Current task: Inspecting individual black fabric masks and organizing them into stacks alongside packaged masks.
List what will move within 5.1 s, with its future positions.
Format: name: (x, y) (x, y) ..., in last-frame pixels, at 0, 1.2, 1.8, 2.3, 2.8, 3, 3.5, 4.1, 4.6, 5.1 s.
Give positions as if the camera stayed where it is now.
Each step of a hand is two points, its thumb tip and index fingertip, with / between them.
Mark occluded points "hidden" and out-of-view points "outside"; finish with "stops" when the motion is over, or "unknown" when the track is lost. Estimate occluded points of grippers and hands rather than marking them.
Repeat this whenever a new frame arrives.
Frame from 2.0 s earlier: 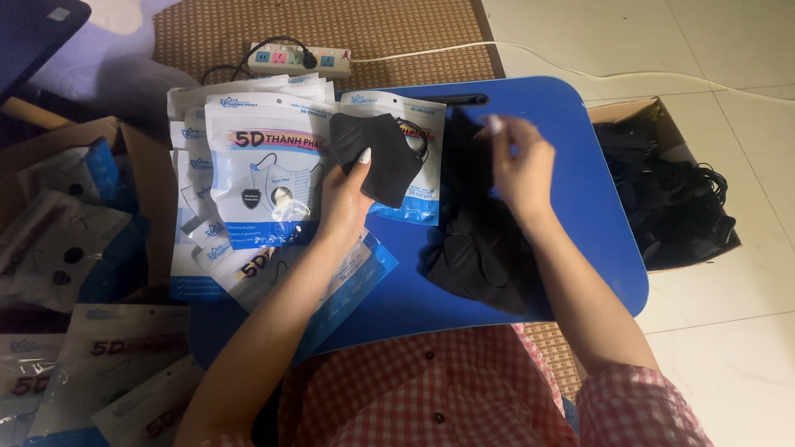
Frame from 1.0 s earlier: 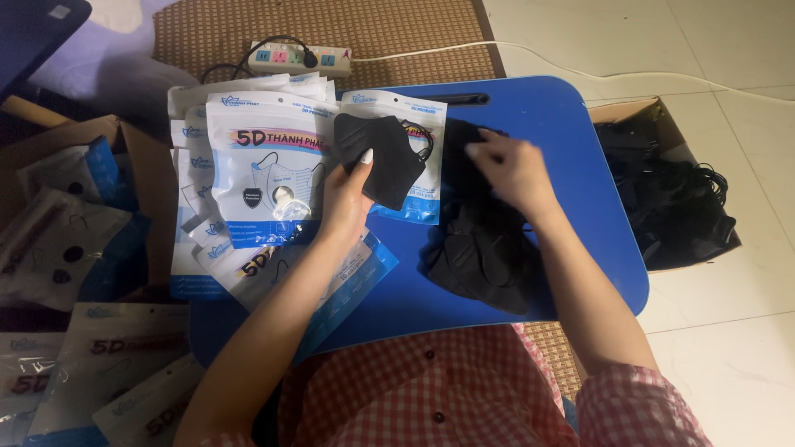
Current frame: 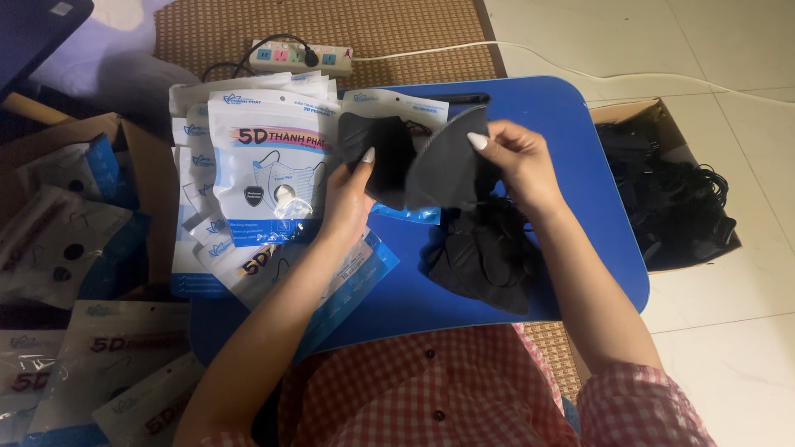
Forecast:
black fabric mask: (450, 161) (431, 121) (404, 147) (393, 150) hidden hidden hidden hidden hidden hidden
black fabric mask: hidden hidden (469, 142) (469, 142) (469, 142) (460, 147) (461, 148) (472, 103) (461, 109) (394, 154)
right hand: (473, 141)/(477, 144) (475, 138)/(470, 139) (451, 163)/(439, 157) (436, 180)/(414, 172) (448, 180)/(476, 136) (459, 165)/(478, 138) (483, 139)/(481, 120) (492, 122)/(499, 118) (492, 128)/(488, 123) (443, 177)/(412, 163)

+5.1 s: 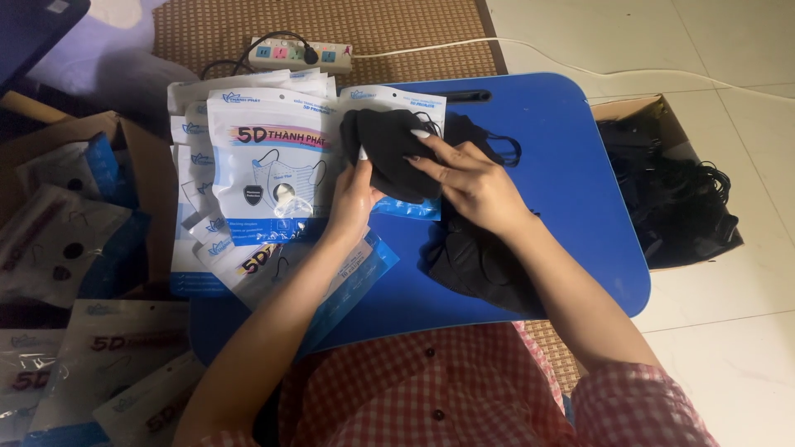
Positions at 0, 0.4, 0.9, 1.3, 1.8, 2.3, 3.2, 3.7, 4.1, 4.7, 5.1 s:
black fabric mask: (468, 134) (468, 134) (468, 134) (457, 140) (460, 140) (468, 143) (396, 145) (383, 145) hidden hidden hidden
right hand: (444, 175)/(413, 161) (422, 185)/(415, 146) (441, 190)/(465, 137) (456, 175)/(457, 134) (466, 162)/(474, 137) (494, 128)/(500, 126) (434, 179)/(417, 160) (418, 180)/(420, 169) (450, 180)/(478, 133) (466, 169)/(478, 135) (497, 136)/(502, 127)

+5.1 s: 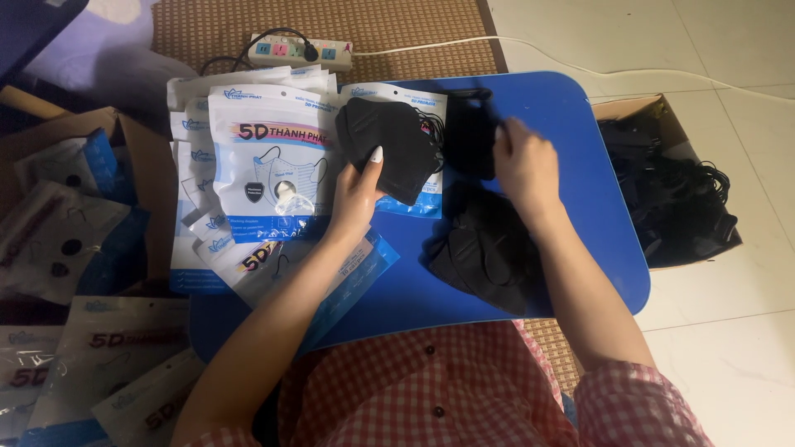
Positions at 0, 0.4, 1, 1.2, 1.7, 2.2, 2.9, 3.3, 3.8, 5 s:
black fabric mask: (471, 130) (439, 142) (394, 146) hidden hidden hidden hidden hidden hidden hidden
black fabric mask: hidden hidden (436, 129) (441, 139) (441, 142) (474, 128) (471, 123) (507, 81) (404, 138) hidden
left hand: (383, 150)/(387, 151) (389, 147)/(392, 150) (384, 152)/(385, 152) (382, 151)/(383, 149) (372, 156)/(377, 156) (363, 153)/(364, 147) (369, 146)/(374, 138) (375, 155)/(378, 153) (383, 166)/(386, 170) (384, 158)/(386, 149)
right hand: (499, 135)/(504, 125) (460, 147)/(457, 124) (437, 158)/(438, 120) (439, 180)/(454, 123) (428, 193)/(447, 120) (480, 148)/(488, 124) (481, 143)/(486, 131) (547, 107)/(539, 84) (413, 188)/(411, 173) (464, 165)/(478, 140)

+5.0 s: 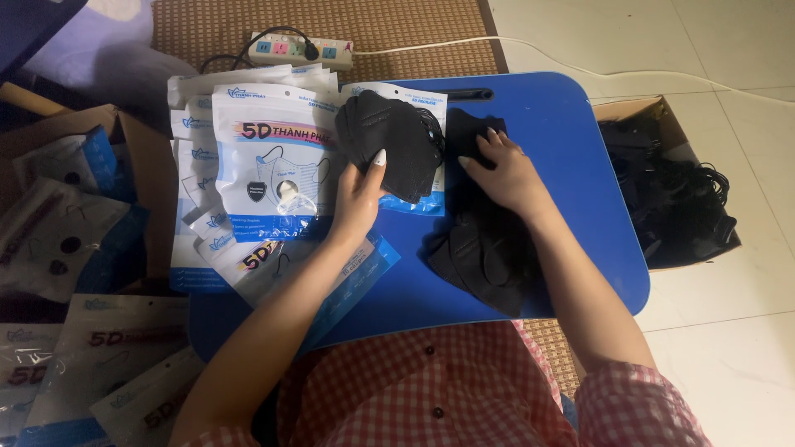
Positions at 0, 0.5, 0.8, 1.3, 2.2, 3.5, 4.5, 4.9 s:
stack of black masks: (389, 143) (389, 143) (390, 143) (391, 145) (391, 143) (428, 163) (400, 156) (364, 138)
black fabric mask: (470, 138) (509, 96) (469, 105) (401, 139) hidden hidden hidden hidden
black fabric mask: hidden (471, 145) (471, 145) (471, 145) (493, 97) hidden hidden hidden
left hand: (387, 156)/(388, 148) (389, 157)/(391, 152) (392, 157)/(394, 156) (396, 161)/(391, 156) (387, 152)/(388, 147) (433, 193)/(424, 158) (381, 156)/(381, 143) (346, 141)/(338, 116)
right hand: (465, 164)/(479, 140) (535, 112)/(526, 117) (498, 132)/(493, 112) (425, 174)/(417, 162) (509, 127)/(513, 106) (401, 206)/(427, 141) (432, 173)/(438, 167) (439, 163)/(440, 158)

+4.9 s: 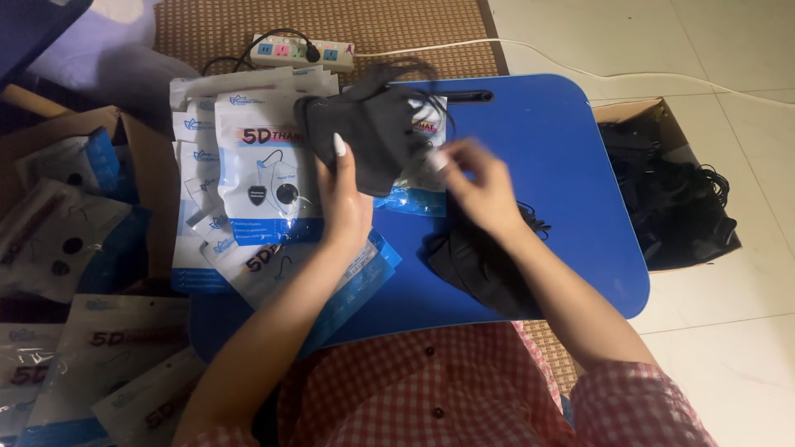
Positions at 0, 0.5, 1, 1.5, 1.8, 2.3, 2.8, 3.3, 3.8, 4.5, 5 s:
stack of black masks: (363, 139) (404, 138) (410, 146) (413, 146) (425, 126) (414, 133) (440, 111) (468, 102) (495, 88) (502, 85) (505, 90)
white and blue 5D mask pouch: (278, 166) (278, 166) (278, 166) (278, 166) (278, 166) (278, 166) (278, 166) (293, 170) (396, 145) (433, 178) (433, 178)
white and blue 5D mask pouch: (284, 269) (284, 269) (284, 269) (284, 269) (284, 269) (284, 269) (284, 269) (284, 269) (284, 269) (295, 249) (341, 131)
left hand: (345, 142)/(337, 118) (371, 153)/(354, 113) (371, 174)/(373, 145) (377, 179)/(384, 145) (389, 158)/(364, 131) (397, 161)/(394, 141) (380, 151)/(379, 119) (253, 199)/(231, 204) (321, 158)/(287, 125) (227, 221)/(223, 220) (398, 186)/(391, 181)
right hand: (438, 164)/(438, 158) (443, 162)/(444, 155) (437, 171)/(440, 155) (431, 176)/(444, 158) (443, 150)/(441, 149) (456, 152)/(456, 123) (454, 152)/(451, 139) (480, 132)/(471, 123) (501, 118)/(496, 113) (511, 114)/(502, 114) (510, 117)/(503, 123)

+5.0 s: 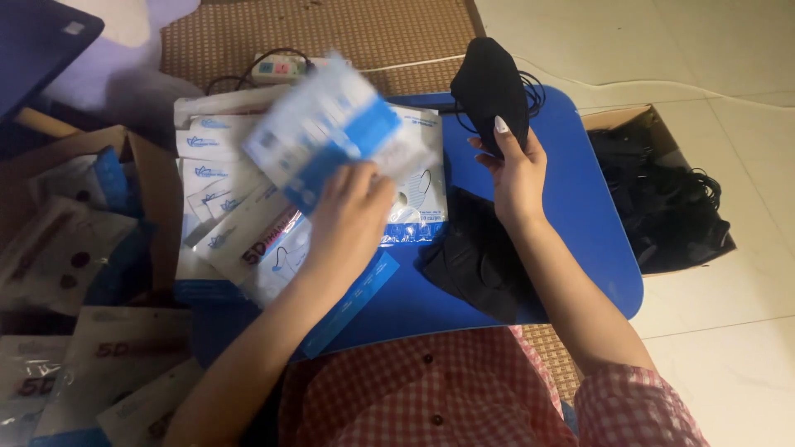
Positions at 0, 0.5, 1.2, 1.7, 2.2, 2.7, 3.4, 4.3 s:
stack of black masks: (492, 96) (446, 117) (415, 174) (418, 177) hidden hidden hidden hidden
pile of black masks: (476, 257) (476, 257) (476, 257) (476, 257) (476, 257) (476, 257) (500, 224) (517, 178)
white and blue 5D mask pouch: (329, 139) (329, 151) (323, 139) (352, 143) (404, 124) (303, 95) (308, 149) (395, 177)
left hand: (390, 191)/(382, 186) (374, 196)/(379, 172) (358, 161)/(362, 150) (410, 190)/(416, 180) (395, 188)/(409, 140) (275, 131)/(290, 151) (376, 186)/(384, 155) (396, 164)/(351, 142)
right hand: (498, 121)/(491, 127) (479, 138)/(473, 149) (440, 181)/(450, 196) (419, 191)/(417, 195) (469, 165)/(460, 166) (516, 116)/(492, 120) (508, 216)/(527, 189) (409, 158)/(427, 147)

